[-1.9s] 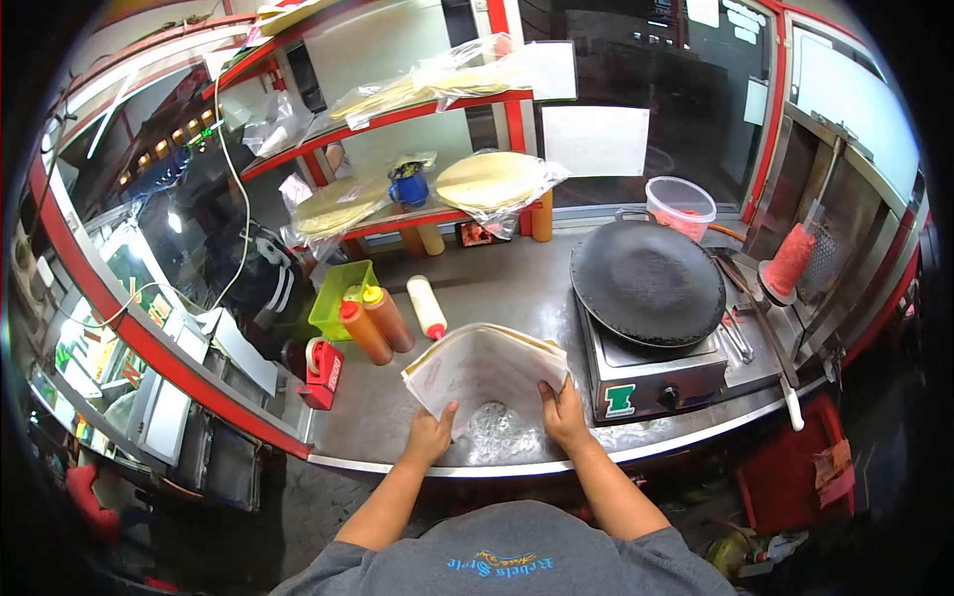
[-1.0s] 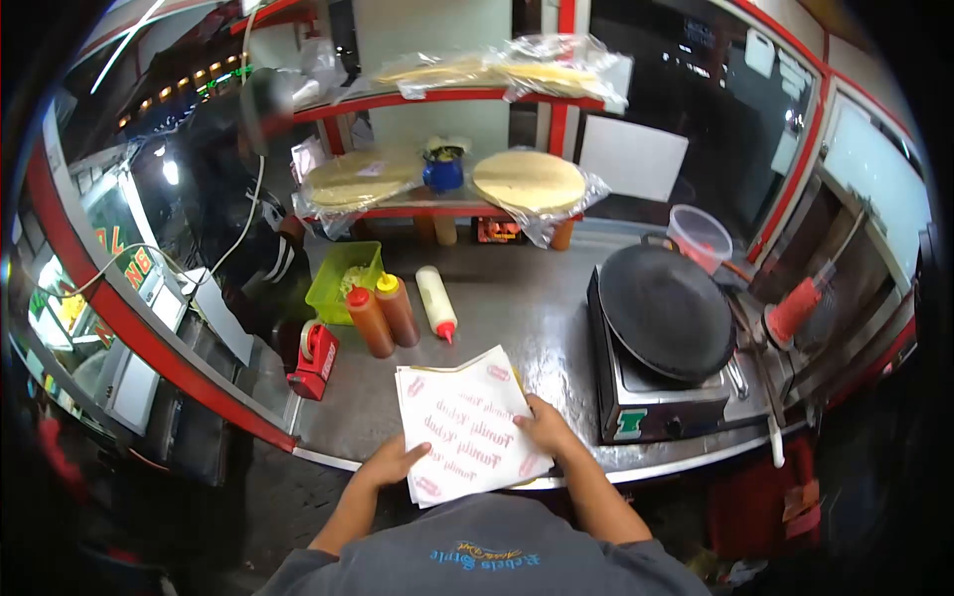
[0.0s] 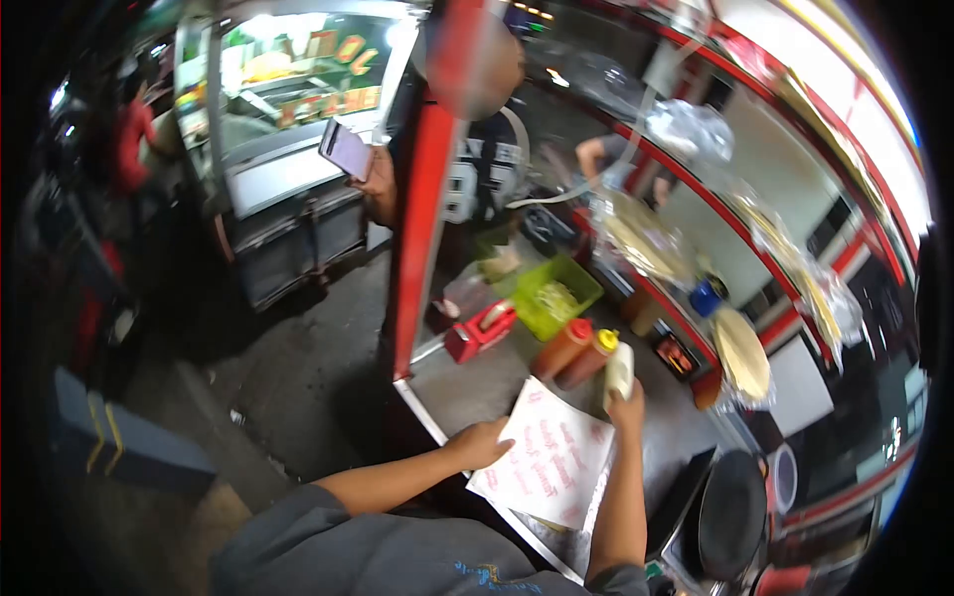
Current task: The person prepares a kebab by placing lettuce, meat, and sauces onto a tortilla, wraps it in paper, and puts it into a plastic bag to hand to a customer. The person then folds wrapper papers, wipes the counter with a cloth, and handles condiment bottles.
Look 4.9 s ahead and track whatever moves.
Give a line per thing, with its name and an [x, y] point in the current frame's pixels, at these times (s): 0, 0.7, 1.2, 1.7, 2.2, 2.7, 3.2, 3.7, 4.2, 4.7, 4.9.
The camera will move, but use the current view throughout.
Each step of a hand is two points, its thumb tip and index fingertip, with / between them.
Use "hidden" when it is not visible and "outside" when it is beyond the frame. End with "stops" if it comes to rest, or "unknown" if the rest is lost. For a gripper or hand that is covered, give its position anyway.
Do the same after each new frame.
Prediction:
stack of printed wrapper papers: [544, 453] [538, 454] [548, 461] [545, 448] [536, 453] [558, 451] [546, 445] [669, 245] [651, 234] stops
white mayonnaise squeeze bottle: [619, 372] [602, 434] [624, 412] stops
blue enamel mug: [707, 295] [707, 295] [707, 295] [707, 295] [707, 295] [707, 295] [707, 295] [707, 297] [708, 299] [684, 251] [685, 257]
left hand: [511, 444]/[508, 426] [513, 436]/[505, 427] [499, 439]/[490, 439] [501, 433]/[507, 426] [504, 432]/[511, 415] [485, 438]/[504, 428] [489, 435]/[499, 414] [483, 437]/[467, 434] [480, 431]/[466, 433] [481, 434]/[468, 432] [484, 431]/[475, 425]
right hand: [612, 392]/[631, 376] [589, 466]/[621, 448] [606, 466]/[634, 452] [602, 464]/[606, 448] [579, 475]/[587, 458] [615, 470]/[631, 446] [605, 463]/[602, 452] [716, 270]/[716, 285] [704, 302]/[737, 268] [674, 252]/[720, 233] [638, 327]/[660, 307]

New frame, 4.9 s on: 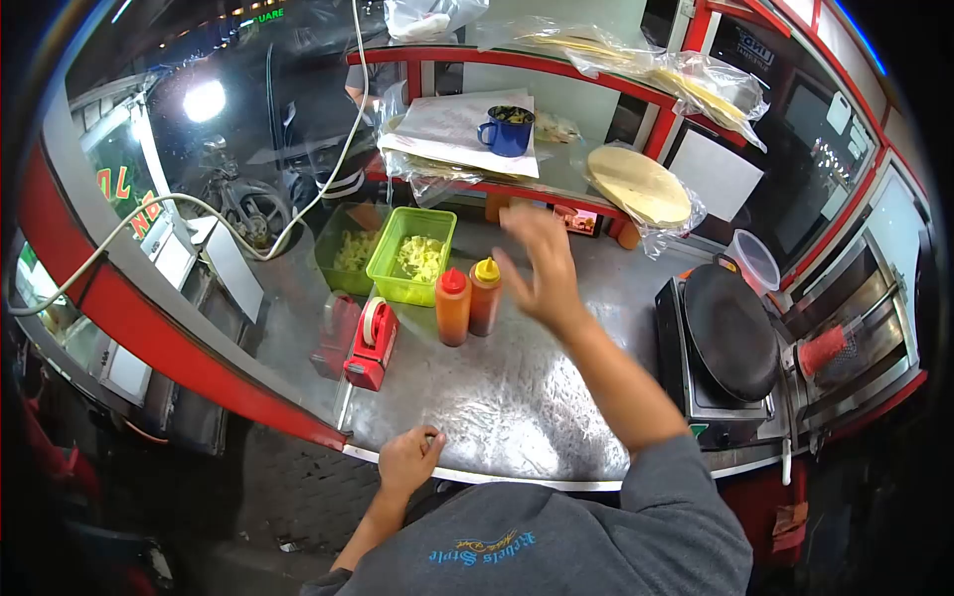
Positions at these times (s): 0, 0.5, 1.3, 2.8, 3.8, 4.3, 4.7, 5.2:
white mayonnaise squeeze bottle: [553, 331] [548, 346] [495, 323] stops
red and black checkered cloth: hidden [652, 501] [652, 501] [652, 501] [671, 511] [698, 535] [691, 517] [792, 352]
left hand: [443, 438]/[432, 438] [459, 344]/[430, 322] [469, 353]/[456, 341] [730, 524]/[731, 483] [698, 543]/[697, 540] [702, 551]/[716, 526] [716, 544]/[721, 492] [634, 550]/[627, 516]
right hand: [500, 255]/[508, 220] [538, 382]/[572, 359] [555, 452]/[564, 423] [719, 540]/[737, 501] [674, 534]/[678, 519] [723, 550]/[738, 530] [715, 546]/[718, 500] [816, 352]/[814, 346]

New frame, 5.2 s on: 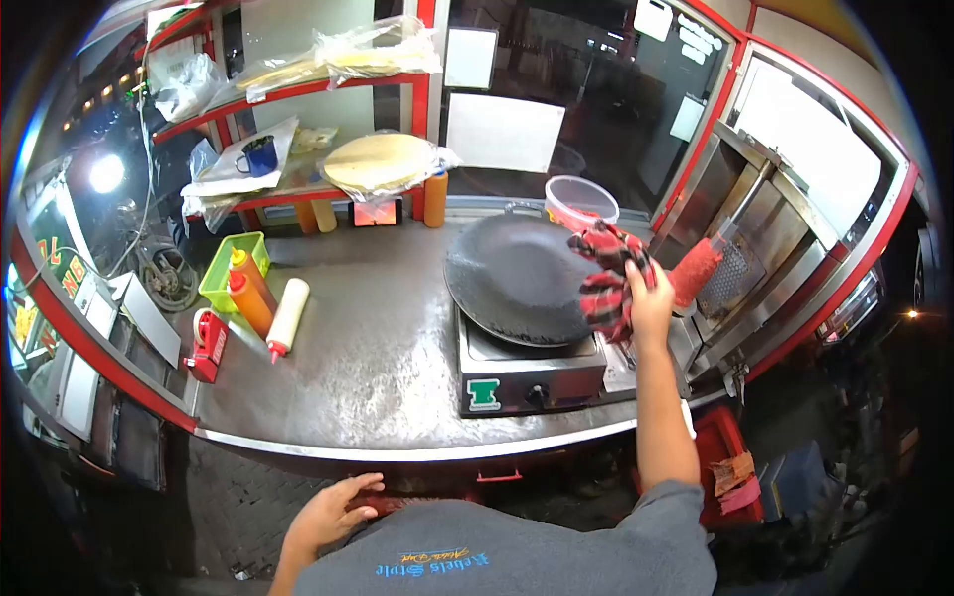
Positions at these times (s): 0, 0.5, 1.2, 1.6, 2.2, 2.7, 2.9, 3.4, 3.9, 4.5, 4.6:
red and black checkered cloth: [608, 279] [424, 313] [461, 483] [606, 426] [410, 451] [414, 389] [417, 370] [423, 267] [431, 262] [441, 257] [419, 249]
left hand: [380, 514]/[377, 476] [394, 495]/[403, 470] [408, 521]/[418, 508] [482, 562]/[491, 549] [453, 571]/[456, 561] [279, 448]/[287, 451] [229, 408]/[236, 416] stops
right hand: [629, 266]/[630, 261] [460, 286]/[432, 279] [497, 469]/[482, 445] [604, 435]/[602, 435] [435, 484]/[434, 448] [374, 422]/[404, 396] [372, 388]/[406, 372] [412, 274]/[419, 258] [468, 227]/[480, 222] [422, 241]/[429, 241] [403, 247]/[411, 242]

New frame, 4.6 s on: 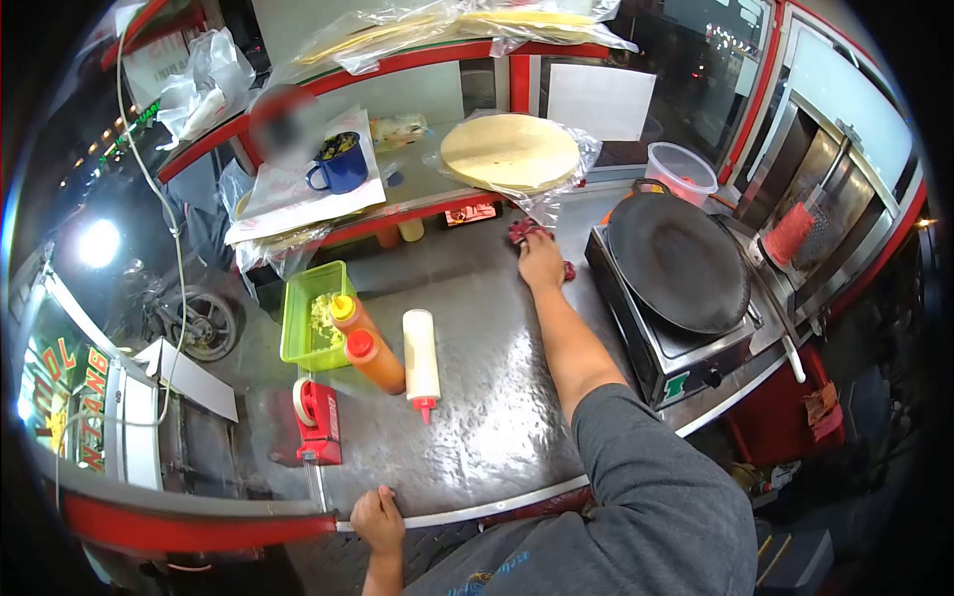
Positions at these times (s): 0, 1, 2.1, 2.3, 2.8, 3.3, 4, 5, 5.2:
red and black checkered cloth: [534, 241] [490, 439] [696, 495] [693, 485] [633, 445] [428, 469] [466, 516] [658, 464] [650, 459]
left hand: [384, 488]/[388, 500] [377, 486]/[382, 495] [714, 511]/[703, 508] [701, 499]/[690, 502] [591, 590]/[589, 584] outside outside [690, 538]/[689, 530] [685, 529]/[684, 523]
right hand: [527, 244]/[530, 236] [463, 502]/[444, 486] [714, 461]/[716, 457] [720, 471]/[719, 459] [611, 457]/[608, 431] [382, 472]/[363, 454] [442, 548]/[420, 540] [664, 477]/[671, 450] [660, 459]/[663, 452]

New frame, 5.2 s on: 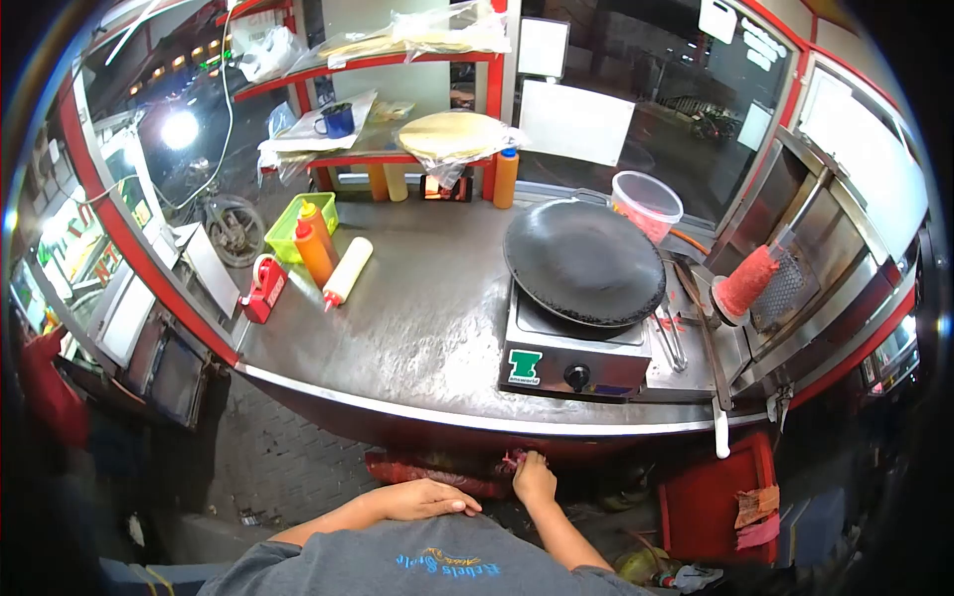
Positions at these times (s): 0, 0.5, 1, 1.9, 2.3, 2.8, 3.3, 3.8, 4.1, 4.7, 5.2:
white mayonnaise squeeze bottle: [347, 270] [347, 270] [347, 270] [347, 270] [351, 259] [336, 434] [440, 479] [441, 463] [397, 479] [328, 418] [344, 398]
red nozzle cap: [331, 299] [331, 299] [331, 299] [331, 299] [349, 362] [386, 457] [422, 446] [466, 431] [429, 425] [364, 411] [389, 393]
left hand: [463, 506]/[476, 510] [411, 512]/[442, 514] [374, 511]/[359, 496] [317, 508]/[309, 517] [296, 508]/[299, 508] [330, 452]/[315, 409] [436, 507]/[443, 464] [459, 494]/[440, 447] [411, 508]/[397, 464] [329, 443]/[336, 405] [337, 426]/[359, 387]
right hand: [519, 461]/[528, 458] [498, 471]/[518, 461] [517, 513]/[518, 510] [334, 335]/[344, 314] [318, 291]/[339, 261] [359, 443]/[349, 404] [469, 449]/[482, 468] [468, 436]/[471, 427] [401, 441]/[427, 452] [344, 403]/[347, 390] [370, 397]/[364, 375]

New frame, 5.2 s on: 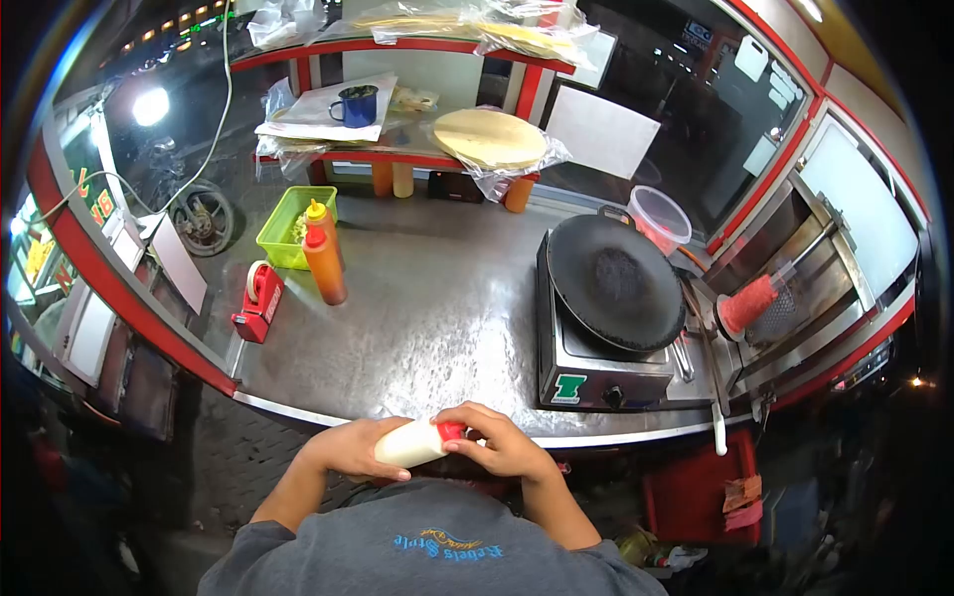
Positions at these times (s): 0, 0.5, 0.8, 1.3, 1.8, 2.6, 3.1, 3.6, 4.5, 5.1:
white mayonnaise squeeze bottle: [405, 446] [303, 322] [306, 305] stops
red nozzle cap: [452, 432] [433, 370] [402, 319] [372, 313] stops
squeeze bottle with blue cap: [402, 179] [402, 179] [402, 179] [400, 185] [389, 184] [454, 376] [437, 458] [379, 449] [350, 361] [357, 452]
left hand: [410, 480]/[414, 428] [328, 329]/[289, 312] [329, 322]/[294, 297] [335, 325]/[287, 292] [336, 327]/[284, 289] [466, 410]/[448, 342] [439, 490]/[459, 448] [397, 475]/[405, 430] [372, 384]/[372, 357] [374, 485]/[383, 457]
right hand: [448, 447]/[437, 423] [419, 379]/[434, 355] [393, 330]/[402, 306] [385, 170]/[400, 158] [377, 178]/[386, 160] [449, 385]/[469, 351] [459, 445]/[478, 446] [390, 429]/[400, 421] [326, 340]/[367, 326] [359, 468]/[368, 445]

